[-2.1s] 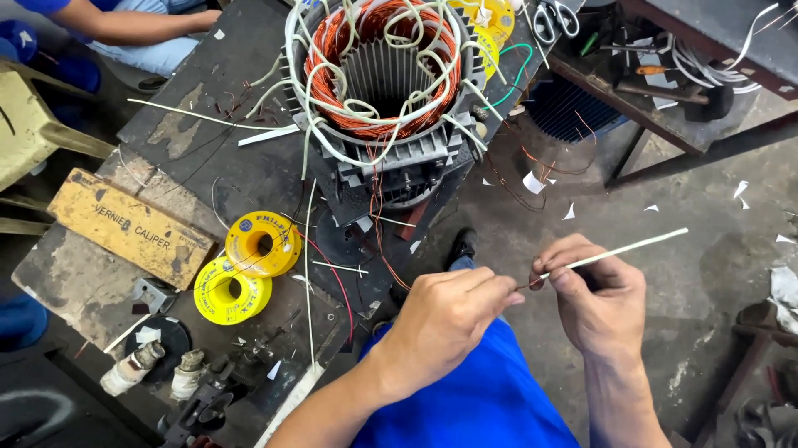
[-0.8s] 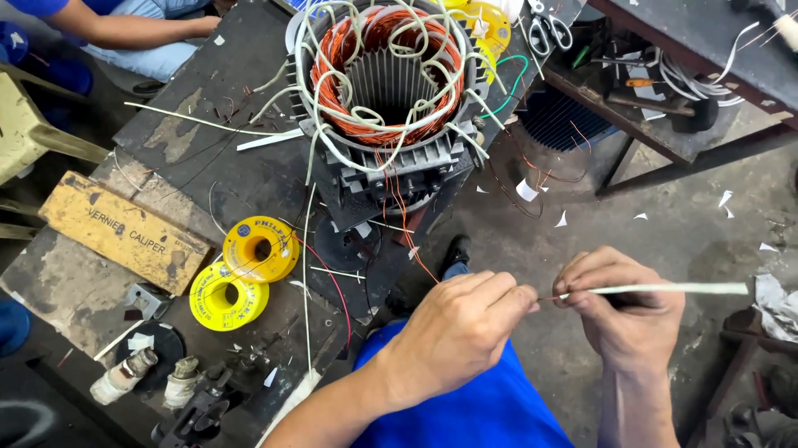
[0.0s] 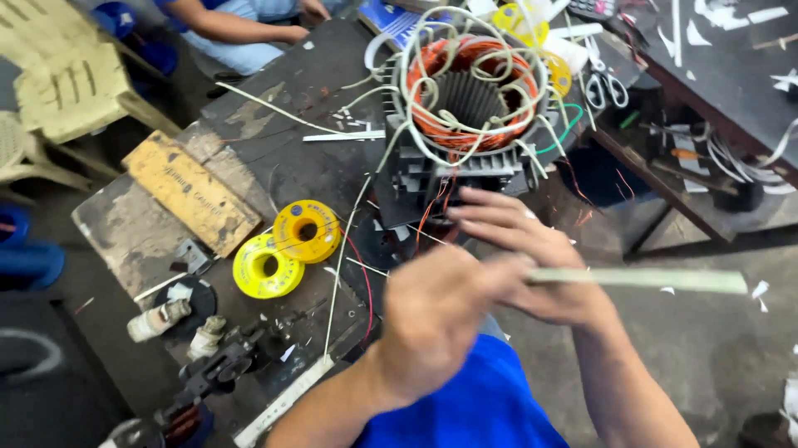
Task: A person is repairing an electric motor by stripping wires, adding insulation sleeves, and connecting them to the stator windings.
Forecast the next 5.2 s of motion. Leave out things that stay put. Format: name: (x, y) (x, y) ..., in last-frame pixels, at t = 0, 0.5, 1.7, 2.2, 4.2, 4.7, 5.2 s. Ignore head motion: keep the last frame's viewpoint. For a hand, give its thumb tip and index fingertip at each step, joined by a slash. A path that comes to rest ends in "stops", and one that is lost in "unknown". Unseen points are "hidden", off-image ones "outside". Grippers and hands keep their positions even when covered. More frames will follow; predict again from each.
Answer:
white insulation sleeve: (630, 279) hidden (390, 276) (423, 269) hidden (480, 178) (480, 178)
copper lead wire: (424, 224) (439, 205) (471, 217) (467, 198) hidden hidden (489, 246)
left hand: (485, 285)/(507, 269) (139, 304)/(227, 305) (245, 255)/(316, 268) (331, 247)/(371, 265) (505, 172)/(490, 156) (479, 257)/(490, 241) (334, 266)/(338, 258)
right hand: (499, 292)/(461, 233) (360, 284)/(360, 264) (408, 279)/(408, 273) (427, 282)/(431, 254) unknown

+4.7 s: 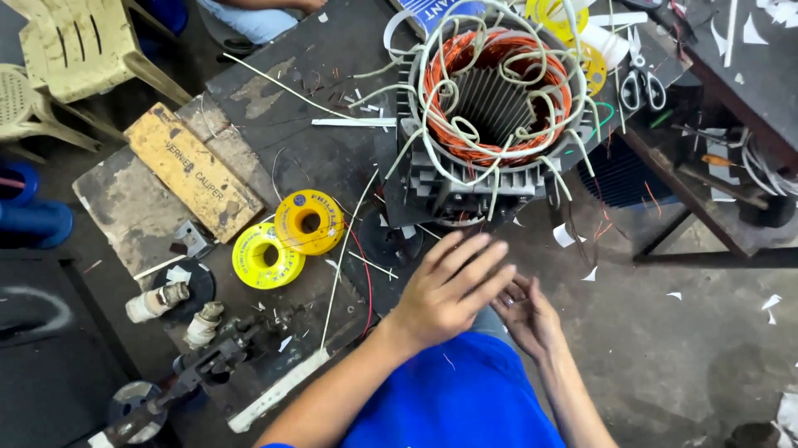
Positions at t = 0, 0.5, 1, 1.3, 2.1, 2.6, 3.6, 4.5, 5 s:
white insulation sleeve: (372, 264) (372, 264) (372, 264) (390, 261) (462, 250) (465, 256) (458, 292) (423, 348) (427, 343)
copper lead wire: hidden hidden (481, 263) (524, 277) (468, 302) (494, 307) (526, 317) (481, 287) (483, 284)
left hand: (493, 278)/(506, 262) (337, 262)/(343, 254) (376, 276)/(379, 272) (386, 279)/(392, 273) (492, 244)/(494, 236) (472, 236)/(483, 239) (479, 267)/(487, 265) (437, 341)/(439, 320) (438, 339)/(442, 314)
right hand: (535, 283)/(513, 273) (478, 290)/(463, 285) (481, 303)/(465, 301) (542, 325)/(528, 322) (472, 354)/(464, 347) (526, 362)/(507, 361) (690, 383)/(679, 380) (455, 355)/(453, 338) (452, 348)/(449, 335)

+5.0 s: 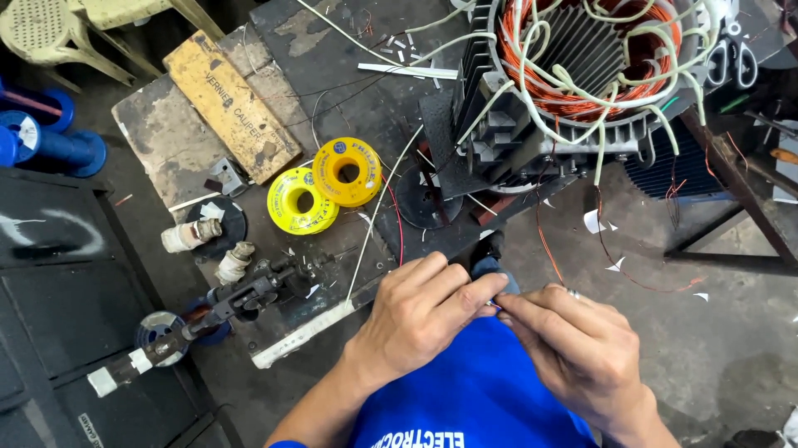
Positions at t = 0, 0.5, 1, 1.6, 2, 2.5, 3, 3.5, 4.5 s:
white insulation sleeve: (490, 302) (476, 300) (479, 306) (484, 310) (497, 314) (469, 295) (483, 305) (484, 307) hidden
copper lead wire: (549, 249) (570, 243) (568, 242) (555, 242) (547, 242) (576, 241) (572, 241) (580, 238) (579, 246)
left hand: (494, 301)/(501, 276) (475, 299)/(466, 293) (473, 308)/(465, 314) (485, 310)/(478, 304) (512, 323)/(501, 303) (480, 299)/(486, 273) (490, 305)/(484, 294) (490, 305)/(481, 291) (480, 294)/(489, 283)
right hand: (504, 313)/(504, 299) (509, 308)/(490, 292) (502, 326)/(491, 305) (528, 320)/(517, 301) (503, 302)/(494, 280) (529, 309)/(517, 295) (514, 314)/(502, 301) (512, 316)/(509, 304) (511, 318)/(512, 307)

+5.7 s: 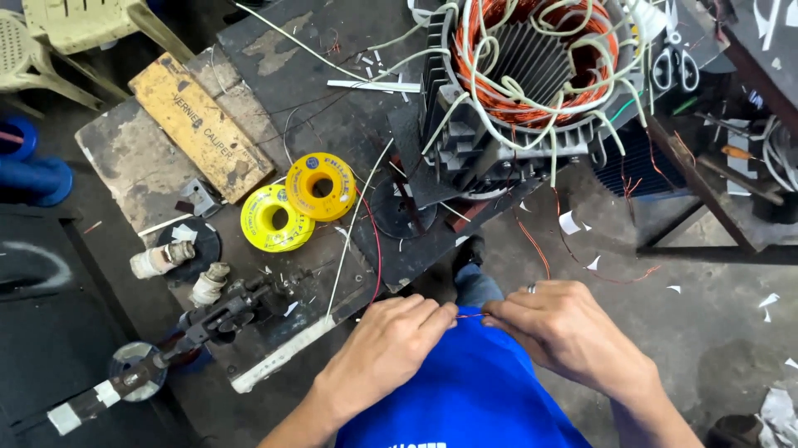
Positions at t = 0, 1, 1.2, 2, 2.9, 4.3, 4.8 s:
white insulation sleeve: hidden hidden hidden (440, 338) (399, 308) (448, 260) (448, 179)
copper lead wire: (536, 249) (520, 254) (530, 264) (519, 249) (433, 303) (472, 188) (406, 278)
left hand: (453, 324)/(453, 312) (452, 338)/(453, 347) (455, 345)/(450, 355) (429, 350)/(420, 349) (395, 326)/(385, 328) (391, 338)/(395, 325) (362, 347)/(371, 324)
right hand: (486, 327)/(498, 325) (475, 352)/(467, 326) (481, 351)/(476, 346) (484, 353)/(482, 339) (463, 296)/(447, 279) (479, 239)/(459, 250) (460, 171)/(438, 192)

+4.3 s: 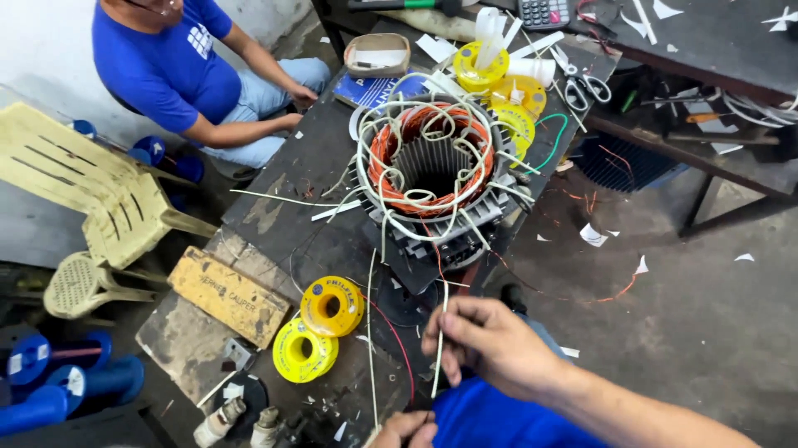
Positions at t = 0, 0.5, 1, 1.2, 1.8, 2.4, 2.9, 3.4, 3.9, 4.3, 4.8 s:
white insulation sleeve: (440, 339) (415, 269) (411, 240) (416, 241) (436, 234) (432, 227) (450, 241) stops
copper lead wire: (536, 290) (536, 290) (536, 290) (536, 290) hidden hidden hidden hidden hidden hidden (495, 277)
copper lead wire: (440, 268) (420, 362) (403, 338) (417, 339) (467, 338) (423, 322) (459, 320) (489, 319) (507, 303) (521, 289) (538, 274)
left hand: (432, 429)/(433, 413) (413, 446)/(415, 420) (398, 447)/(401, 444) outside outside/(460, 440) outside/(407, 432) (433, 369)/(442, 371) (427, 392)/(428, 393) (340, 426)/(333, 415) (487, 288)/(460, 283) (525, 304)/(537, 317)
right hand: (440, 319)/(432, 333) (409, 267)/(399, 290) (417, 230)/(389, 256) (416, 274)/(413, 254) (409, 232)/(413, 223) (421, 222)/(420, 216) (533, 259)/(526, 244) (503, 347)/(491, 347) (593, 349)/(575, 328) (672, 249)/(646, 232) (553, 312)/(543, 317)

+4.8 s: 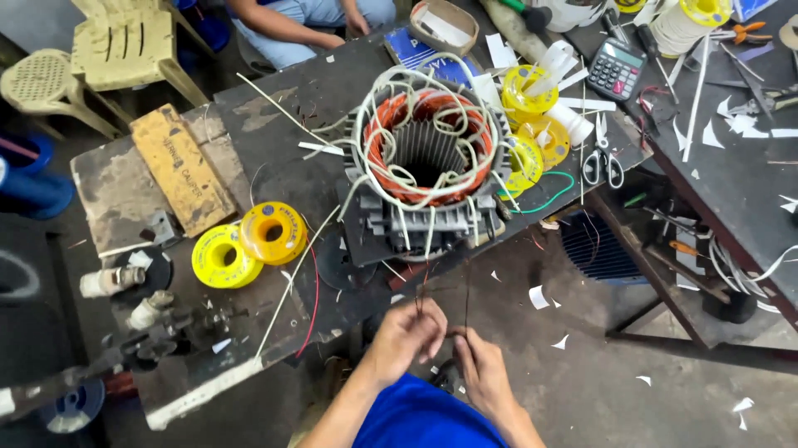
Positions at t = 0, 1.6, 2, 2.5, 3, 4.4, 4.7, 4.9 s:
copper lead wire: (425, 280) (459, 325) stops
copper lead wire: (466, 299) hidden (426, 261) stops
black and white scissors: (602, 159) (602, 159) (599, 152) (604, 272) (649, 267) (673, 253) (636, 240) (615, 236)
beige plastic stool: (322, 417) (322, 417) (322, 417) (332, 446) (359, 433) hidden (415, 401) (415, 401)
left hand: (434, 315)/(438, 332) (354, 322)/(338, 309) (389, 444)/(390, 445) (337, 404)/(318, 405) (377, 426)/(368, 415) unknown
right hand: (457, 336)/(447, 336) (612, 176)/(621, 170) (607, 148)/(616, 153) (608, 278)/(595, 255) (640, 284)/(611, 282) (648, 256)/(671, 207) (625, 239)/(633, 216) (635, 217)/(621, 204)

